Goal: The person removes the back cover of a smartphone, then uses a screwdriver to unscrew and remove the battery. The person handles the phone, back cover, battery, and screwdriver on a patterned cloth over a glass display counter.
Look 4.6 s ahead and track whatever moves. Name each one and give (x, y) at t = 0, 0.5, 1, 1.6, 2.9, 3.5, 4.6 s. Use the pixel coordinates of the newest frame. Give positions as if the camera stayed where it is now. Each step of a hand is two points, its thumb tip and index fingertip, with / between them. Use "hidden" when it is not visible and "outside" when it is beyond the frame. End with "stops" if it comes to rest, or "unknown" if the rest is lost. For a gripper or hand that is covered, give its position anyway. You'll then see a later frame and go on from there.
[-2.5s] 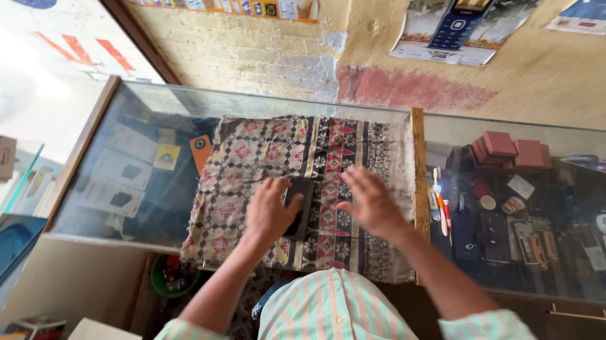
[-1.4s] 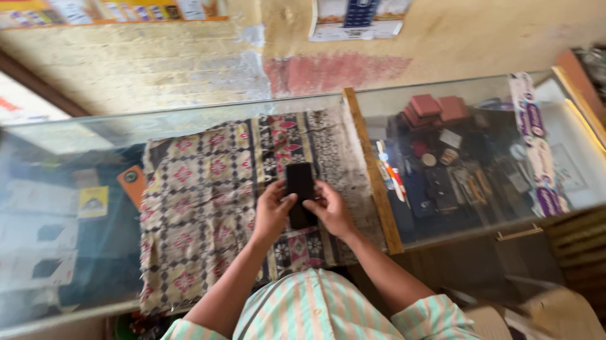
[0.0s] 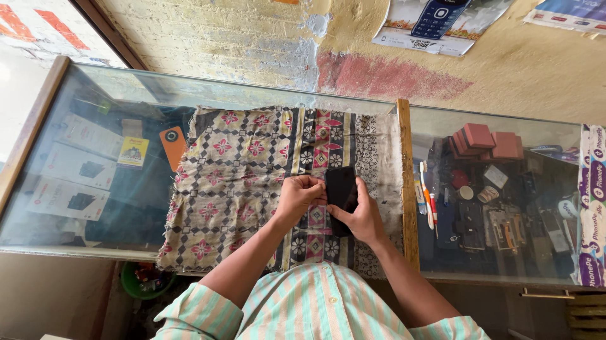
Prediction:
black smartphone: (342, 200) (345, 198) (367, 200) (380, 209) (340, 225) (332, 256) (352, 218)
left hand: (324, 182)/(326, 185) (328, 183)/(328, 185) (353, 176)/(354, 182) (367, 182)/(365, 188) (343, 212)/(341, 208) (343, 246)/(340, 239) (341, 207)/(346, 203)
right hand: (327, 207)/(349, 175) (328, 202)/(368, 164) (350, 203)/(391, 170) (360, 206)/(402, 174) (363, 214)/(368, 202) (353, 236)/(352, 235) (344, 217)/(371, 181)

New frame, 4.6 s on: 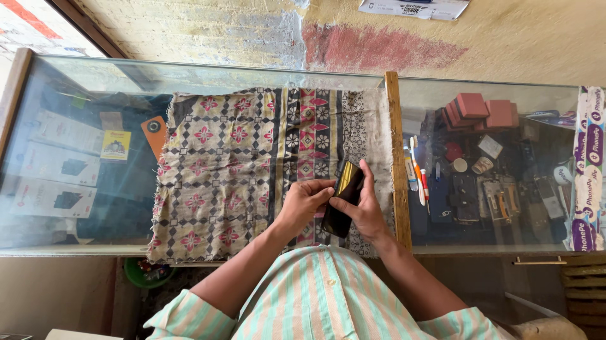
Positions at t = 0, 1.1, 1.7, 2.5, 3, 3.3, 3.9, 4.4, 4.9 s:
black smartphone: (343, 199) (345, 208) (346, 206) (346, 202) (346, 189) (337, 189) stops
left hand: (331, 189)/(336, 184) (328, 175)/(333, 169) (330, 182)/(333, 168) (331, 187)/(333, 190) (326, 210)/(333, 174) (322, 213)/(325, 172) (317, 217)/(327, 180) (318, 216)/(326, 182) (316, 213)/(323, 184)
right hand: (335, 199)/(361, 160) (330, 217)/(352, 159) (333, 206)/(357, 160) (333, 201)/(355, 158) (348, 178)/(361, 149) (352, 171)/(351, 150) (350, 172)/(351, 151) (351, 170)/(352, 149) (356, 168)/(359, 149)

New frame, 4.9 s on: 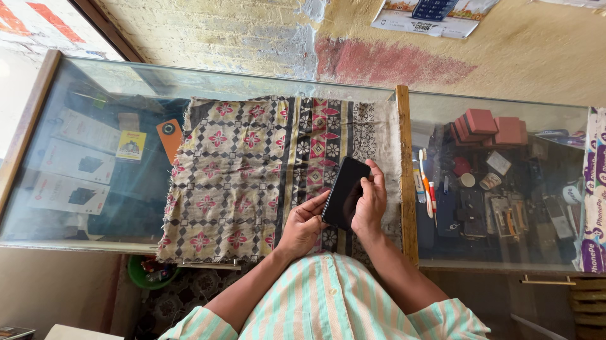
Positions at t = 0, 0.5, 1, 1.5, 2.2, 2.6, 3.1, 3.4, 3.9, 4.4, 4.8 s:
black smartphone: (346, 194) (345, 190) (340, 187) (315, 178) (317, 177) (316, 177) (318, 179) (327, 182) (332, 185) (332, 188) (334, 193)
left hand: (322, 220)/(330, 192) (331, 220)/(331, 184) (336, 219)/(314, 181) (331, 179)/(302, 161) (334, 181)/(294, 162) (336, 186)/(291, 159) (336, 194)/(291, 158) (336, 202)/(309, 152) (338, 211)/(316, 155) (334, 217)/(320, 157) (330, 222)/(326, 161)
right hand: (364, 177)/(367, 159) (367, 177)/(374, 160) (352, 166)/(357, 147) (334, 212)/(339, 175) (335, 203)/(336, 182) (334, 205)/(332, 196) (337, 206)/(330, 204) (333, 210)/(329, 192) (343, 178)/(342, 153) (350, 165)/(343, 164) (356, 179)/(338, 163)

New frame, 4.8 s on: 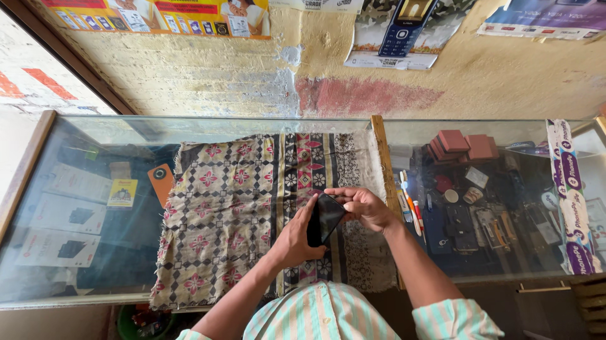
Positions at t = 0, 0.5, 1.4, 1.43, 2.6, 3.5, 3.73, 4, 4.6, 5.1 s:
black smartphone: (325, 221) (326, 231) (304, 205) (304, 205) (316, 218) (319, 226) (319, 227) (319, 226) (322, 236) (326, 236)
left hand: (323, 250)/(313, 191) (316, 256)/(323, 206) (317, 215)/(285, 182) (317, 215)/(285, 182) (309, 243)/(309, 204) (300, 235)/(314, 205) (299, 235)/(313, 207) (300, 242)/(311, 209) (313, 233)/(311, 228) (314, 232)/(313, 232)
right hand: (344, 205)/(325, 192) (338, 208)/(330, 208) (325, 226)/(315, 210) (323, 228)/(313, 212) (335, 201)/(323, 188) (317, 206)/(321, 209) (318, 204)/(323, 209) (322, 206)/(326, 207) (335, 234)/(333, 227) (334, 232)/(334, 227)

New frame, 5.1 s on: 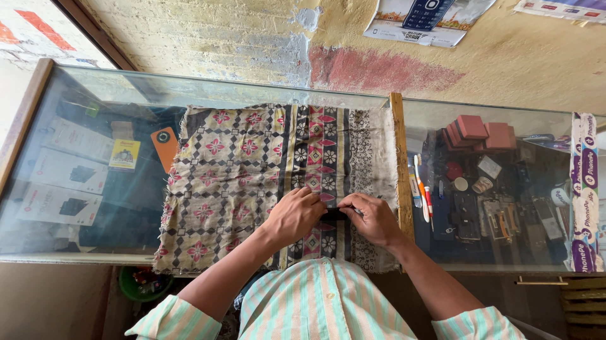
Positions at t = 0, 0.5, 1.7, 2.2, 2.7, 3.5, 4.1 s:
black smartphone: (331, 214) (332, 215) (334, 215) (321, 213) (326, 211) (318, 215) (320, 222)
left hand: (320, 210)/(319, 209) (322, 214)/(322, 207) (320, 215)/(323, 206) (303, 202)/(299, 200) (307, 202)/(305, 196) (314, 198)/(311, 183) (325, 205)/(311, 184)
right hand: (341, 211)/(340, 206) (342, 214)/(340, 207) (345, 212)/(345, 200) (347, 207)/(344, 201) (343, 205)/(345, 199) (329, 221)/(324, 191) (326, 216)/(323, 185)

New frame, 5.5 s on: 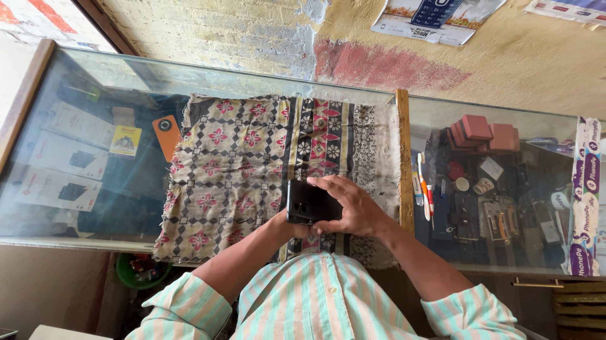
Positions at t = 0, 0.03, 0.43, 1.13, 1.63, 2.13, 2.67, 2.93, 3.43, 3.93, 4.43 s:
black smartphone: (297, 202) (297, 202) (311, 204) (311, 199) (318, 195) (320, 198) (317, 194) (313, 193) (314, 191) (319, 196) (314, 192)
black phone back cover: (316, 202) (316, 202) (324, 197) (327, 194) (334, 196) (336, 198) (352, 193) (362, 191) (365, 179) (363, 180) (356, 184)
left hand: (326, 188)/(341, 197) (327, 189)/(342, 199) (315, 186)/(345, 201) (301, 178)/(322, 178) (317, 186)/(309, 189) (320, 182)/(318, 185) (310, 178)/(309, 173) (305, 178)/(312, 178) (309, 178)/(302, 171) (335, 166)/(332, 163) (320, 168)/(319, 174)
right hand: (315, 231)/(311, 181) (316, 230)/(312, 181) (321, 208)/(320, 175) (310, 204)/(337, 166) (330, 201)/(342, 170) (327, 206)/(340, 175) (341, 197)/(351, 174) (363, 184)/(353, 173) (359, 172)/(357, 156) (361, 175)/(360, 156) (352, 178)/(357, 156)

